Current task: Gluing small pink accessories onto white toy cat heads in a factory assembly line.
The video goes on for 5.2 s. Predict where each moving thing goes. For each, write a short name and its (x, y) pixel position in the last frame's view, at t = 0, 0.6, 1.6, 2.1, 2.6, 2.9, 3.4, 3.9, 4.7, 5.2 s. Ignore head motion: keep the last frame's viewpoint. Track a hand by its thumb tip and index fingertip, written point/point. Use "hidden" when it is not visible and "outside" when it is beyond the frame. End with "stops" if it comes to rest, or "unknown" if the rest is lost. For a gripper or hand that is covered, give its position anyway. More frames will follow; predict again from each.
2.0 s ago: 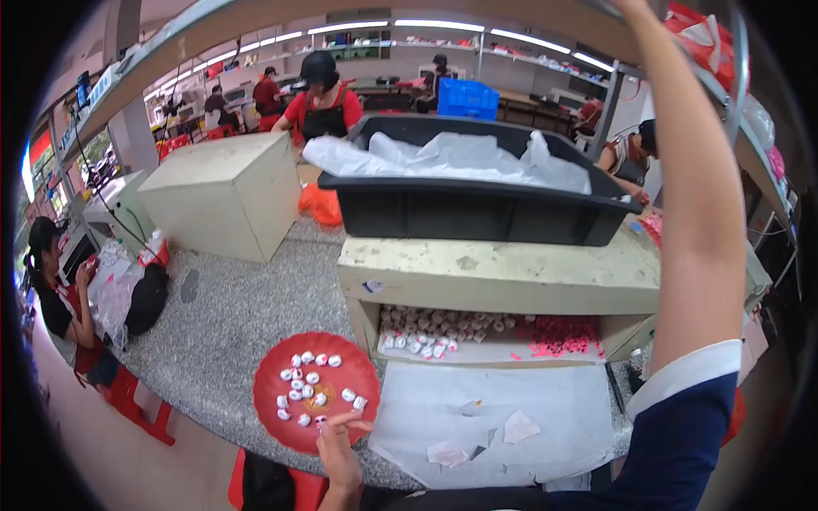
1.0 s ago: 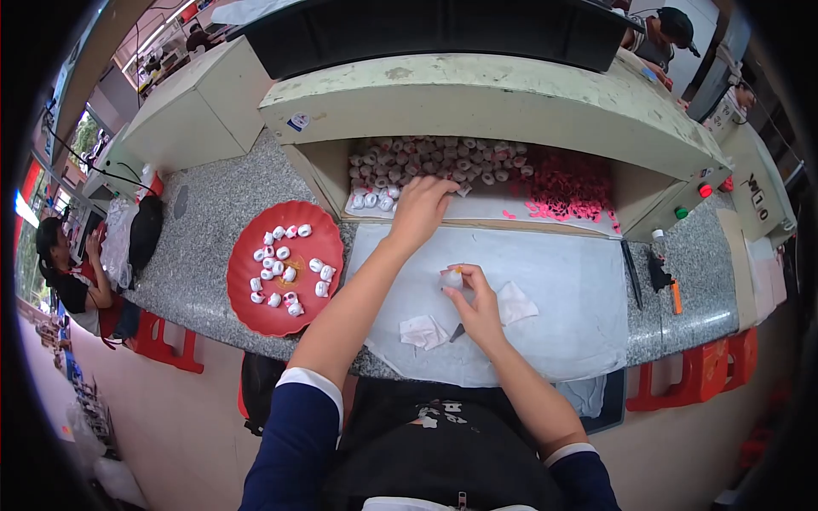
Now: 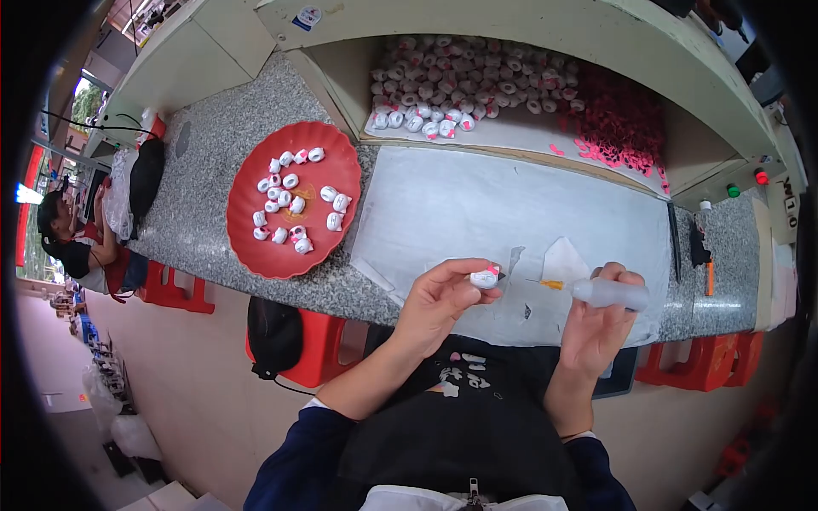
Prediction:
glue bottle with orange nozzle: (603, 294) (540, 341) (539, 345) (543, 353) (530, 348) (534, 350) (591, 241) (568, 160) (530, 290) (544, 298)
white toy cat head: (484, 277) (472, 286) (477, 294) (481, 296) (483, 300) (479, 297) (459, 275) (438, 261) (467, 291) (470, 285)
pink toy sunglasses: hidden hidden hidden hidden hidden hidden hidden hidden (493, 280) (500, 305)
left hand: (470, 285)/(484, 263) (472, 304)/(472, 267) (475, 312)/(478, 276) (479, 314)/(482, 278) (481, 318)/(485, 286) (480, 316)/(486, 284) (456, 291)/(458, 255) (438, 278)/(434, 243) (471, 308)/(470, 277) (468, 302)/(466, 273)
right hand: (613, 301)/(622, 283) (512, 365)/(563, 335) (518, 369)/(564, 344) (502, 376)/(564, 352) (511, 372)/(561, 345) (504, 377)/(551, 349) (584, 249)/(603, 235) (563, 166)/(566, 152) (498, 291)/(497, 271) (508, 304)/(517, 299)

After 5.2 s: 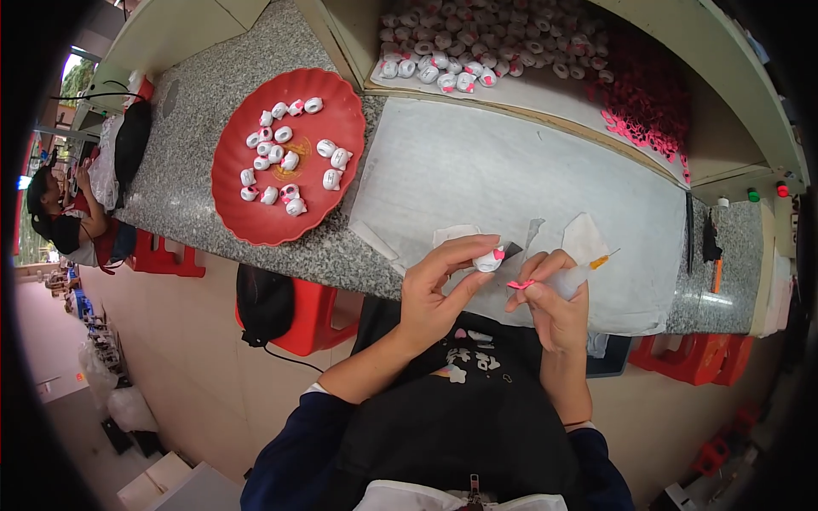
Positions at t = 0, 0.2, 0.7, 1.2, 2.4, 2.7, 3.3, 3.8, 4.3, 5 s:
glue bottle with orange nozzle: (570, 280) (559, 285) (553, 288) (544, 295) (558, 262) (599, 274) (587, 284) (585, 279) (631, 213) (613, 83)
white toy cat head: (488, 259) (492, 263) (495, 278) (504, 293) (293, 201) (283, 180) stops
pink toy sunglasses: (520, 284) (505, 287) (490, 284) (503, 304) hidden hidden hidden hidden hidden hidden
bunch of white toy cat heads: hidden hidden hidden hidden hidden (573, 46) (567, 83) (560, 121) (552, 123) (546, 99)
left hand: (484, 277)/(484, 244) (483, 279)/(489, 250) (492, 292)/(497, 265) (488, 306)/(498, 284) (323, 190)/(311, 155) (560, 102)/(574, 71) (576, 80)/(576, 61) (559, 143)/(567, 126) (598, 37)/(594, 21) (573, 80)/(572, 77)
right hand: (530, 283)/(539, 278) (516, 289)/(524, 286) (514, 291)/(532, 268) (505, 305)/(507, 274) (529, 262)/(534, 228) (574, 262)/(582, 243) (565, 271)/(572, 252) (564, 267)/(571, 249) (614, 207)/(618, 191) (603, 84)/(609, 69)

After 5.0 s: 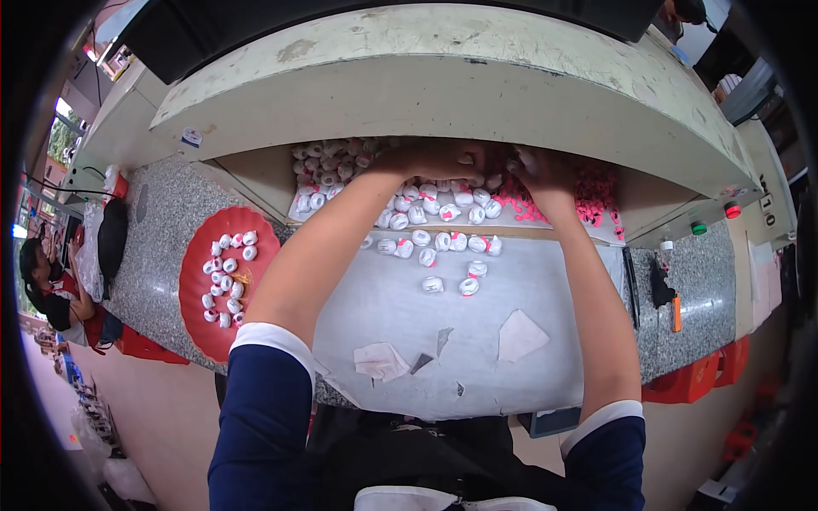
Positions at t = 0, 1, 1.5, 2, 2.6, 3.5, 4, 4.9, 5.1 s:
glue bottle with orange nozzle: (525, 158) (512, 226) (500, 264) (526, 332) (484, 380) (455, 451) (448, 454) stops
white toy cat head: (469, 286) (469, 286) (469, 286) (462, 287) (400, 349) (400, 383) (401, 386) (407, 387) (407, 391)
bunch of white toy cat heads: (441, 211) (444, 232) (408, 250) stops
left hand: (477, 174)/(479, 167) (483, 191)/(489, 188) (467, 214)/(473, 211) (464, 321)/(473, 302) (403, 371)/(408, 340) (394, 401)/(392, 367) (397, 405)/(395, 371) (401, 406)/(400, 372) (404, 409)/(403, 376)
right hand: (514, 164)/(520, 144) (493, 231)/(495, 211) (475, 271)/(475, 248) (519, 312)/(526, 296) (475, 393)/(483, 367) (423, 465)/(475, 450) (424, 475)/(472, 452) stops

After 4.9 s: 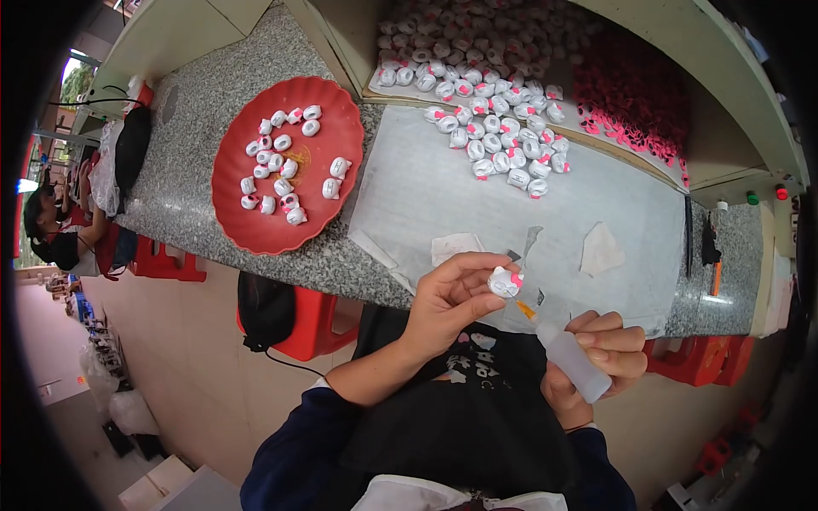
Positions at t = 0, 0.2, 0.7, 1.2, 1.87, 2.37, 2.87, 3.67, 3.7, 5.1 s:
glue bottle with orange nozzle: (571, 358) (570, 357) (570, 354) (623, 226) (623, 120) (547, 274) (536, 284) (531, 296) (531, 296) (590, 292)
white toy cat head: (506, 281) (506, 286) (506, 281) (450, 239) (460, 244) (473, 258) (478, 273) (492, 287) (492, 288) (289, 168)
pink toy sunglasses: hidden hidden hidden hidden (594, 120) (490, 279) (477, 283) (489, 296) (489, 297) hidden
left hand: (500, 302)/(503, 260) (503, 306)/(507, 265) (503, 302)/(507, 268) (451, 259)/(442, 219) (459, 265)/(451, 228) (470, 278)/(467, 245) (476, 294)/(477, 259) (479, 303)/(486, 276) (479, 303)/(487, 275) (540, 215)/(538, 188)
right hand: (540, 382)/(595, 357) (537, 382)/(594, 356) (543, 373)/(594, 350) (609, 230)/(625, 206) (606, 122)/(608, 115) (504, 280)/(514, 272) (492, 285)/(503, 271) (493, 301)/(497, 271) (493, 301)/(496, 270) (584, 303)/(598, 263)

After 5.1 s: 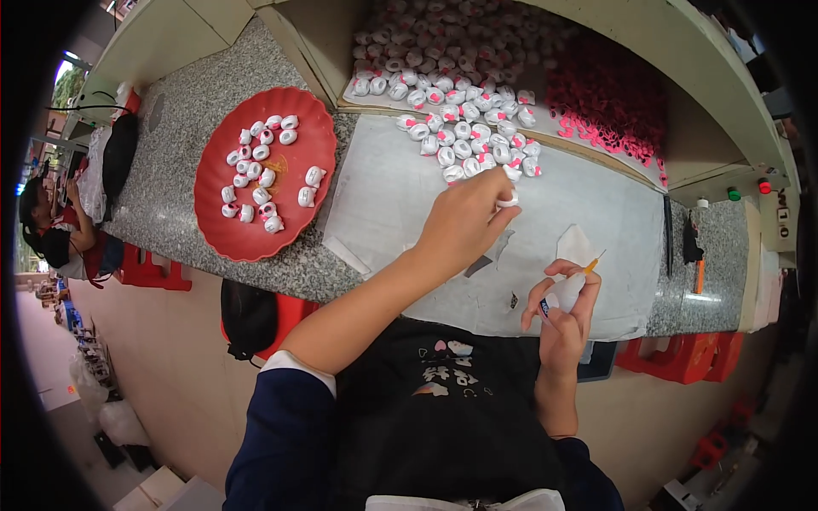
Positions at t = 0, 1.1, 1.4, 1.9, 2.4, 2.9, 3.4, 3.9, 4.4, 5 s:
glue bottle with orange nozzle: (564, 293) (521, 352) (520, 351) (526, 353) (517, 357) (519, 355) (544, 322) (577, 136) (560, 238) (519, 295)
white toy cat head: (507, 198) (442, 274) (445, 275) (444, 281) (444, 280) (448, 286) (436, 267) (398, 247) (418, 248) (448, 273)
pink toy sunglasses: hidden hidden hidden hidden hidden hidden hidden hidden (532, 219) (461, 294)
left hand: (512, 218)/(509, 192) (449, 297)/(441, 253) (452, 299)/(445, 255) (451, 305)/(443, 261) (452, 306)/(444, 262) (457, 310)/(453, 275) (440, 292)/(435, 257) (403, 269)/(387, 229) (422, 270)/(411, 229) (446, 290)/(441, 262)
right hand: (557, 304)/(570, 263) (493, 385)/(553, 348) (489, 381)/(550, 348) (493, 376)/(554, 352) (484, 387)/(545, 354) (489, 380)/(549, 352) (524, 335)/(570, 316) (569, 138)/(576, 123) (531, 226)/(535, 219) (471, 297)/(478, 290)

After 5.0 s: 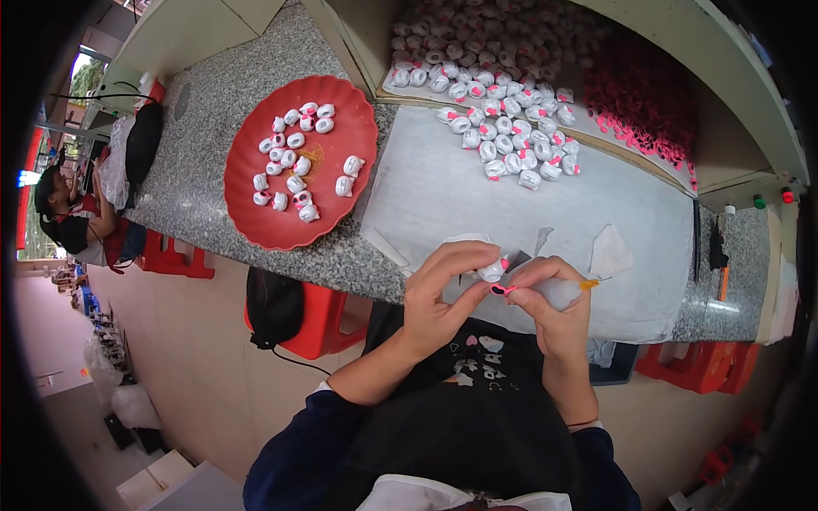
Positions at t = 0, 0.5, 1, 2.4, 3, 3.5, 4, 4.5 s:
glue bottle with orange nozzle: (560, 293) (551, 288) (547, 295) (543, 288) (564, 277) (585, 284) (630, 284) (558, 342)
white toy cat head: (492, 268) (491, 272) (500, 284) (487, 283) (373, 187) (311, 137) stops
white toy cat head: (495, 169) (495, 169) (495, 169) (495, 169) (495, 169) (489, 178) (481, 242) (486, 264)
pink toy sunglasses: (504, 290) (486, 280) (498, 294) hidden hidden (311, 139) stops
left hand: (487, 285)/(485, 256) (487, 292)/(488, 261) (487, 304)/(498, 273) (486, 300)/(491, 273) (348, 181)/(343, 151) (488, 194)/(481, 183) (475, 258)/(477, 221) (484, 285)/(480, 242)
right hand: (513, 293)/(519, 287) (511, 287)/(531, 272) (503, 302)/(510, 271) (504, 298)/(503, 271) (530, 276)/(536, 245) (576, 299)/(590, 259) (637, 298)/(650, 267) (521, 366)/(578, 340)

